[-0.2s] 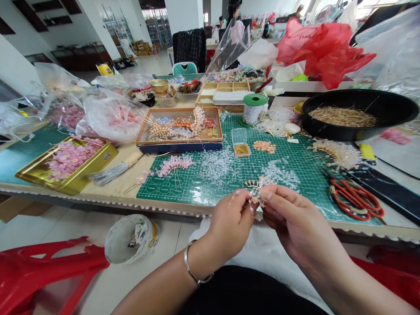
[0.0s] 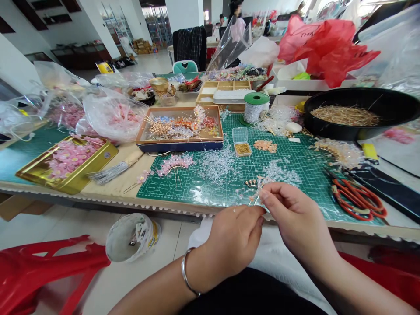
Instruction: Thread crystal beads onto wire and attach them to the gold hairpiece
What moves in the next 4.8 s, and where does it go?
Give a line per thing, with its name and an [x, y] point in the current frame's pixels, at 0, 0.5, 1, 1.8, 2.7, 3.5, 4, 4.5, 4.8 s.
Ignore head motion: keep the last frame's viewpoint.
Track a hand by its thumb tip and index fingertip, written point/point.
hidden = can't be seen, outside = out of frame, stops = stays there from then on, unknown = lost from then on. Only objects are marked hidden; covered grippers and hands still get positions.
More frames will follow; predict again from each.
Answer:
wire strand with crystal beads: [259, 200] [254, 213] [239, 218] [244, 256] [254, 229] [258, 226] [240, 223] [240, 211] [247, 210]
left hand: [260, 222]/[267, 219] [243, 240]/[247, 246] [235, 243]/[239, 258] [246, 223]/[233, 220] [259, 255]/[261, 257] [250, 238]/[256, 241] [210, 201]/[218, 216] [197, 258]/[213, 223] [226, 225]/[236, 233]
right hand: [258, 193]/[260, 198] [259, 204]/[264, 216] [246, 221]/[254, 233] [249, 245]/[259, 264] [263, 228]/[262, 234] [260, 211]/[260, 212] [255, 225]/[255, 230] [254, 213]/[252, 218] [253, 221]/[250, 223]

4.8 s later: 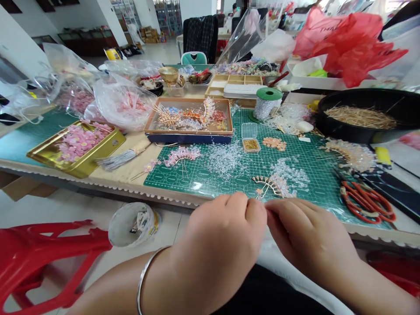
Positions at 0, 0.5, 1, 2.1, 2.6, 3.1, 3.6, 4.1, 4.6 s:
wire strand with crystal beads: [262, 201] [268, 218] [271, 223] [273, 209] [265, 210] [267, 223] [281, 218] [276, 214] [272, 210]
left hand: [242, 214]/[251, 223] [262, 212]/[256, 217] [280, 230]/[262, 215] [281, 209]/[265, 209] [271, 209]/[265, 209] [275, 227]/[261, 225] [263, 215]/[273, 223] [260, 210]/[278, 207] [246, 204]/[250, 207]
right hand: [268, 213]/[264, 215] [279, 226]/[277, 233] [282, 232]/[274, 234] [279, 203]/[279, 214] [281, 212]/[271, 208] [273, 218]/[276, 226] [286, 211]/[284, 221] [274, 204]/[274, 216] [280, 204]/[277, 211]

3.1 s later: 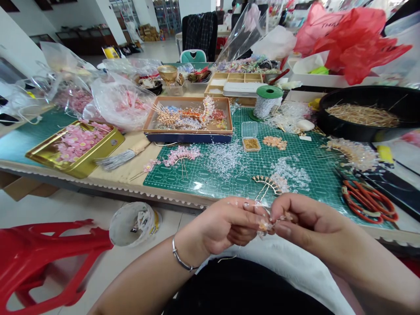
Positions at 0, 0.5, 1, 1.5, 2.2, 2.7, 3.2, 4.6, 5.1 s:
wire strand with crystal beads: [266, 224] [280, 219] [276, 215] [271, 211] [265, 215] [266, 214] [266, 222] [261, 220] [258, 216]
left hand: [275, 228]/[260, 225] [262, 216]/[272, 224] [259, 212]/[278, 208] [245, 205]/[248, 208] [257, 213]/[258, 201] [273, 214]/[262, 214] [274, 226]/[263, 221] [266, 216]/[254, 218] [263, 213]/[255, 215]
right hand: [272, 219]/[275, 227] [286, 211]/[284, 221] [273, 204]/[274, 217] [280, 204]/[276, 212] [274, 209]/[271, 216] [270, 206]/[266, 213] [275, 200]/[269, 207] [258, 224]/[251, 211] [263, 217]/[259, 218]

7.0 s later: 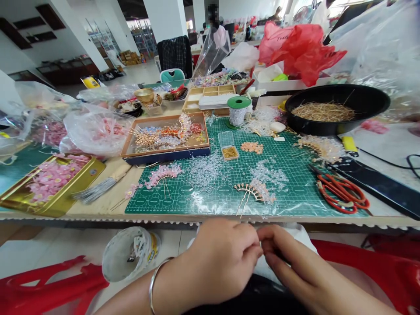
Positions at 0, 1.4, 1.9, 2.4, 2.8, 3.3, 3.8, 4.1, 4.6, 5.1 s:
wire strand with crystal beads: hidden [304, 200] [289, 216] [294, 229] [298, 243] [290, 245] [291, 248] [284, 251] [280, 252] [284, 256]
gold hairpiece with beads: [253, 191] [266, 202] [259, 219] [252, 245] [238, 271] [240, 256] [233, 250] [233, 251] [243, 264] [252, 258]
left hand: [259, 250]/[253, 259] [265, 208]/[252, 212] [256, 221]/[255, 226] [242, 241]/[235, 243] [230, 211]/[238, 258] [231, 203]/[238, 234] [217, 196]/[228, 229] [215, 197]/[227, 230] [251, 237]/[232, 257] [244, 219]/[249, 246]
right hand: [262, 248]/[261, 255] [296, 201]/[295, 183] [280, 221]/[273, 212] unknown

